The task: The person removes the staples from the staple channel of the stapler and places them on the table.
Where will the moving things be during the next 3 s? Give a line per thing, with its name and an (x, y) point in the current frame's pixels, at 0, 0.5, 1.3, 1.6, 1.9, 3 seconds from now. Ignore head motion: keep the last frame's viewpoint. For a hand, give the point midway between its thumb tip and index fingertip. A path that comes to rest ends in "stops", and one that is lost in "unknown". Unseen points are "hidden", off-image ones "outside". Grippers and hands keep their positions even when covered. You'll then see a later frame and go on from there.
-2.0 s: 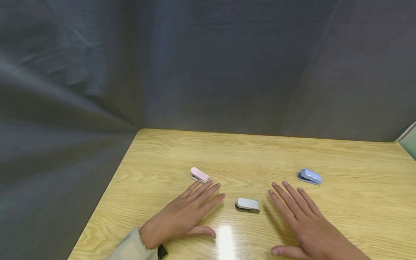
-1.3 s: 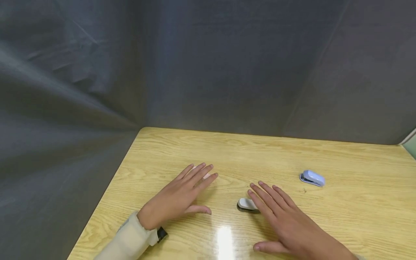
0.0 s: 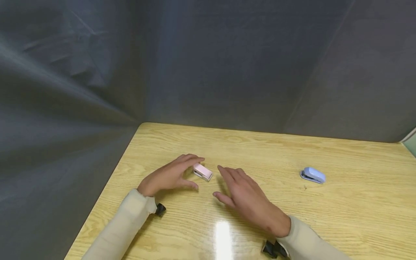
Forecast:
right hand: (221, 180) (214, 177) (208, 177) (207, 175) (208, 175) (213, 173)

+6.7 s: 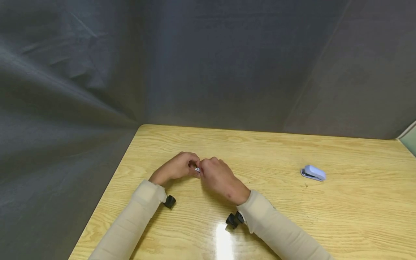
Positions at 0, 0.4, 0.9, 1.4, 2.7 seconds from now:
pink stapler: (198, 170) (197, 171) (196, 170) (196, 169) (209, 173)
right hand: (209, 172) (208, 173) (206, 172) (203, 172) (216, 206)

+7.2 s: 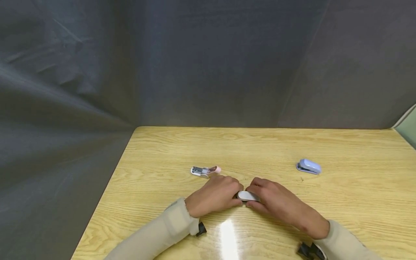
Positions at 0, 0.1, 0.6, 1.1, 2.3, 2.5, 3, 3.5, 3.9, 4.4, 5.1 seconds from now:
right hand: (250, 201) (250, 201) (250, 201) (255, 200) (264, 196) (266, 194) (254, 192) (251, 196) (251, 199) (249, 199) (247, 197)

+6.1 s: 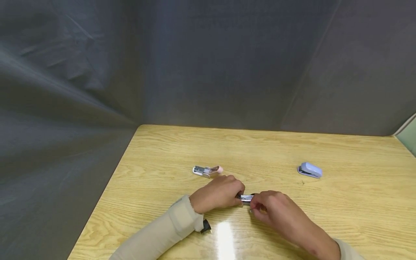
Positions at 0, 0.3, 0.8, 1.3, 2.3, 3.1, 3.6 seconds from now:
white and black stapler: (247, 199) (254, 198) (257, 198) (257, 198) (258, 198) (262, 197) (262, 197)
small strip of staples: (250, 211) (252, 219) (254, 229) stops
left hand: (244, 202) (244, 203) (244, 203) (243, 202) (244, 203) (267, 201) (296, 176)
right hand: (257, 210) (259, 217) (261, 228) (265, 228) (265, 228) (296, 210) (314, 181)

